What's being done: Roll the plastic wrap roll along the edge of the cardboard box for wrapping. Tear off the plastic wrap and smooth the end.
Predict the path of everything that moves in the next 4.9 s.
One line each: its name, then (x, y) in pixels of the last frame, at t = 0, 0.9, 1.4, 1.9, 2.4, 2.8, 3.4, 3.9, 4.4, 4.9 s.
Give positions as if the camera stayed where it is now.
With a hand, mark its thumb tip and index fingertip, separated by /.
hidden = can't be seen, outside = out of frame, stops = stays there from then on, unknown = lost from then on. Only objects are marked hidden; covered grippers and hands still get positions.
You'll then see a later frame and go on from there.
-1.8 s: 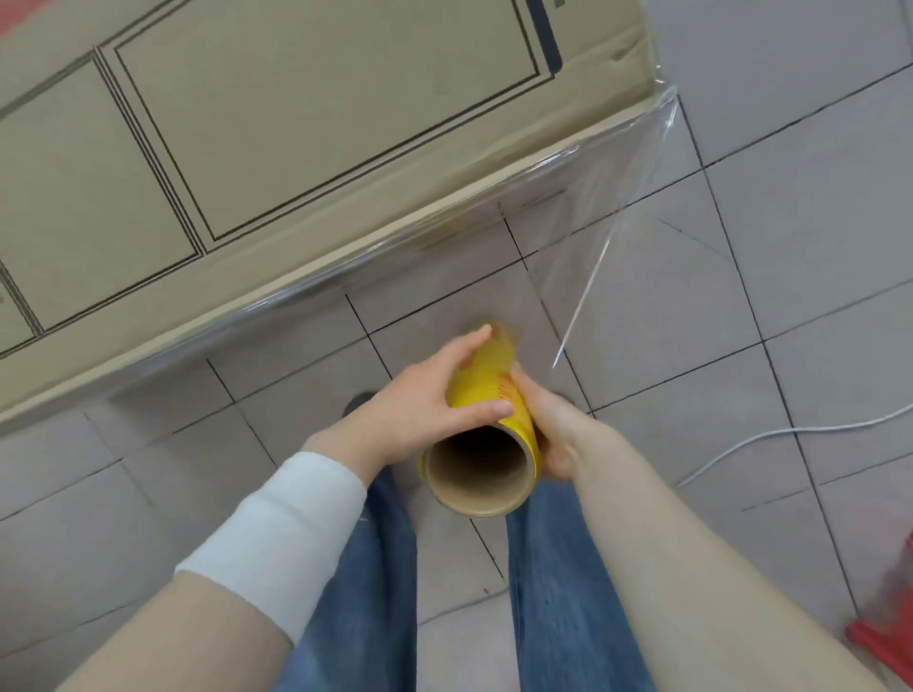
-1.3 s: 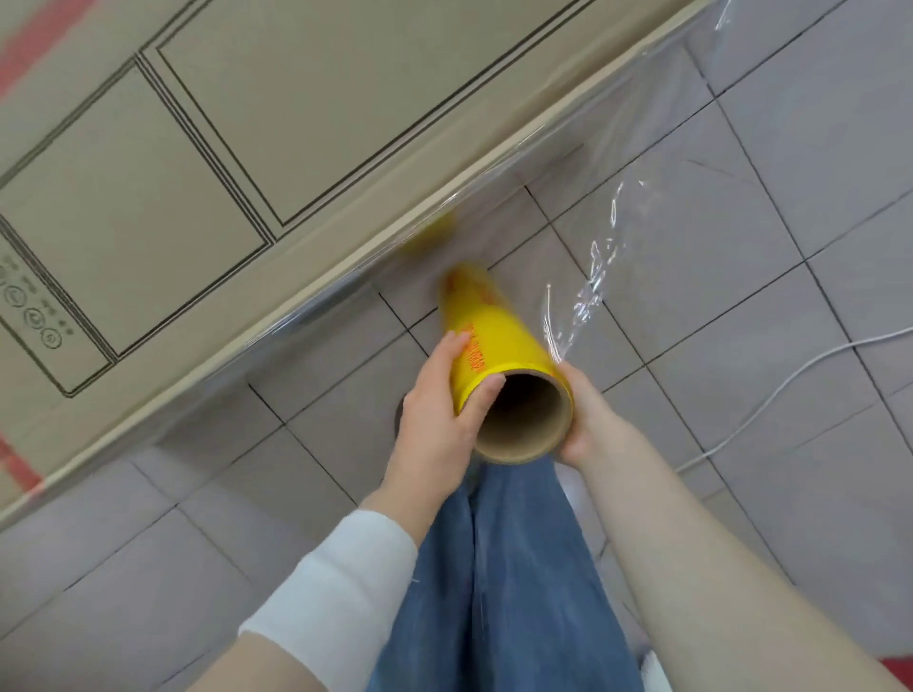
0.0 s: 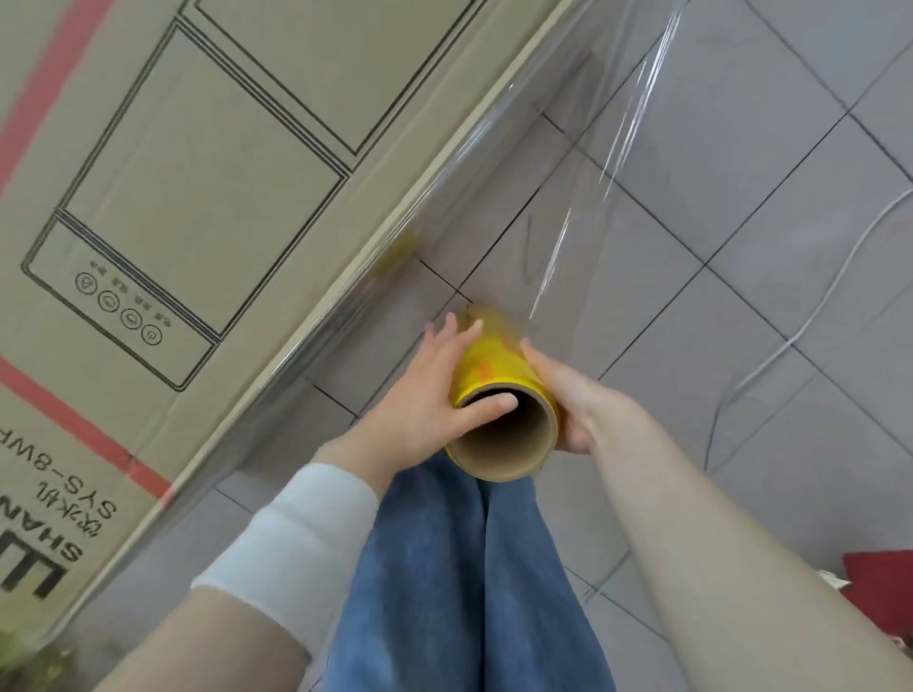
yellow plastic wrap roll: (498, 395) (415, 440) (381, 450) (377, 476) (344, 489) (310, 504) (270, 494) (243, 488) (286, 506) (295, 502)
left hand: (516, 392)/(488, 319) (417, 455)/(393, 385) (338, 474)/(335, 439) (370, 479)/(367, 421) (299, 514)/(297, 511) (274, 507)/(275, 467) (213, 496)/(215, 494) (199, 528)/(159, 518) (267, 458)/(249, 437) (251, 466)/(256, 456)
right hand: (519, 337)/(486, 385) (448, 384)/(412, 422) (419, 411)/(393, 440) (407, 429)/(391, 457) (371, 437)/(366, 456) (343, 449)/(336, 476) (279, 459)/(274, 472) (273, 452)/(268, 480) (285, 450)/(312, 467) (293, 444)/(261, 413)

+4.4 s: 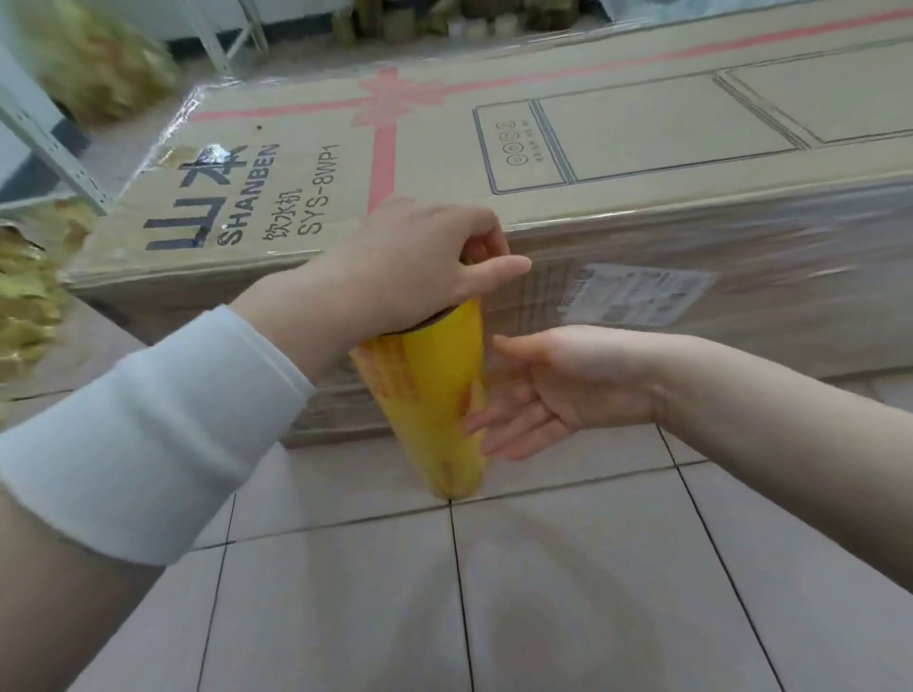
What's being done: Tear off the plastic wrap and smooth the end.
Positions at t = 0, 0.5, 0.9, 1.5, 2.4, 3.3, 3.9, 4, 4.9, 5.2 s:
yellow plastic wrap roll: (428, 382) (434, 393) (436, 388) (438, 387) (432, 379) (421, 373) (396, 341) stops
clear plastic wrap sheet: hidden hidden (542, 338) (538, 320) (511, 324) (538, 360) (547, 409) (562, 425) (624, 439) (647, 430)
left hand: (535, 257)/(514, 253) (501, 260)/(505, 268) (510, 265)/(508, 269) (522, 339)/(499, 280) (510, 263)/(489, 295) (534, 317)/(516, 315) (520, 385)/(508, 378) (515, 392)/(502, 390) (507, 449)/(506, 445) (556, 481)/(543, 481)
right hand: (483, 340)/(463, 407) (560, 281)/(563, 230) (538, 266)/(535, 271) (521, 281)/(529, 275) (506, 275)/(527, 335) (538, 358)/(540, 344) (553, 420)/(560, 424) (571, 433)/(577, 433) (612, 449)/(607, 450) (556, 497)/(561, 446)

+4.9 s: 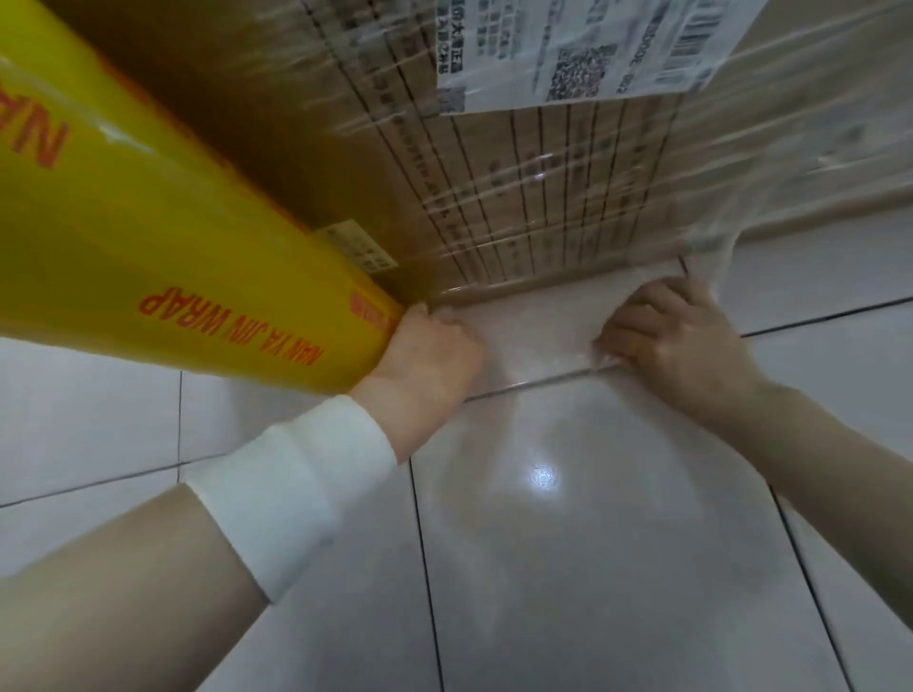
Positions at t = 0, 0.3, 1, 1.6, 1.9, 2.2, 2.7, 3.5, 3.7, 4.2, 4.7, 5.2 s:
yellow plastic wrap roll: (157, 243) (157, 243) (134, 309) outside (93, 437) stops
clear plastic wrap sheet: (628, 321) (655, 310) (655, 310) (655, 310) (655, 310) (655, 310) (724, 203) (643, 266) (632, 274) (635, 306) (615, 321) (590, 294)
left hand: (456, 350)/(462, 342) (477, 416)/(471, 409) (183, 450)/outside (44, 548)/outside (343, 569)/(292, 527) (587, 396)/(585, 354) (710, 212)/(696, 226) (659, 230)/(652, 223) (664, 249)/(647, 245) (613, 235)/(595, 235) (559, 269)/(547, 242) outside/(452, 40)
right hand: (615, 333)/(609, 333) (521, 411)/(525, 342) (290, 456)/(315, 354) (187, 530)/(215, 402) (398, 434)/(409, 370) (700, 418)/(708, 366) (793, 347)/(795, 317) (649, 301)/(607, 303) (630, 289)/(604, 299) (617, 361)/(600, 378) (620, 379)/(591, 414) (612, 418)/(574, 452)

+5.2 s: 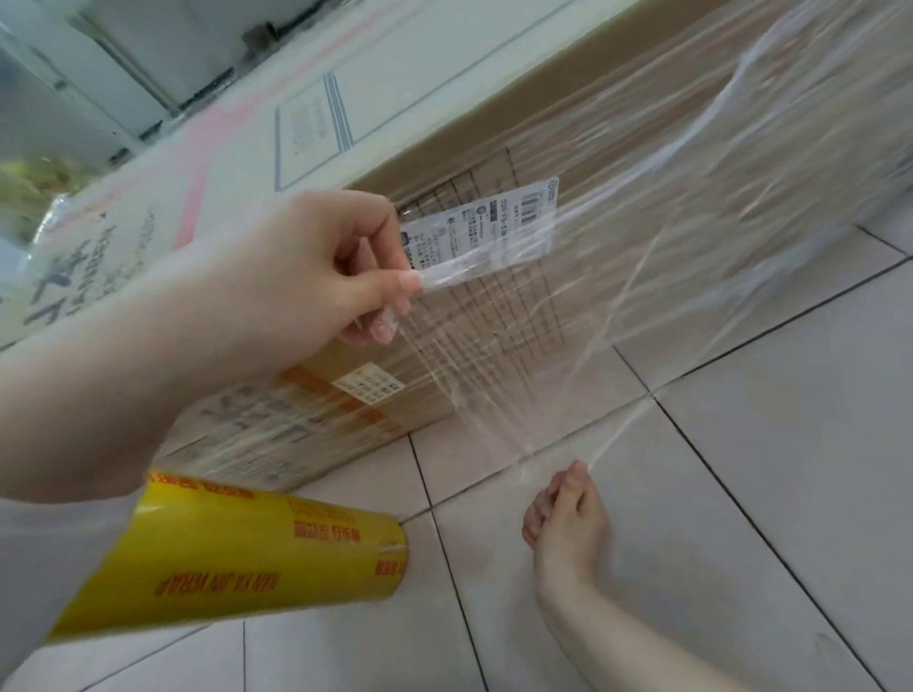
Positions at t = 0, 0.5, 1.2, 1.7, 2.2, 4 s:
clear plastic wrap sheet: (514, 371) (524, 336) (509, 329) (475, 314) (443, 310) (443, 315)
left hand: (425, 279)/(403, 297) (395, 213)/(381, 227) (301, 177)/(267, 197) (279, 219)/(309, 214) (349, 238)/(321, 244) (727, 187)/(817, 152)
right hand: (579, 460)/(554, 489) (572, 455)/(546, 485) (564, 478)/(531, 508) (502, 402)/(490, 400) (493, 378)/(482, 398) (590, 321)/(618, 348)

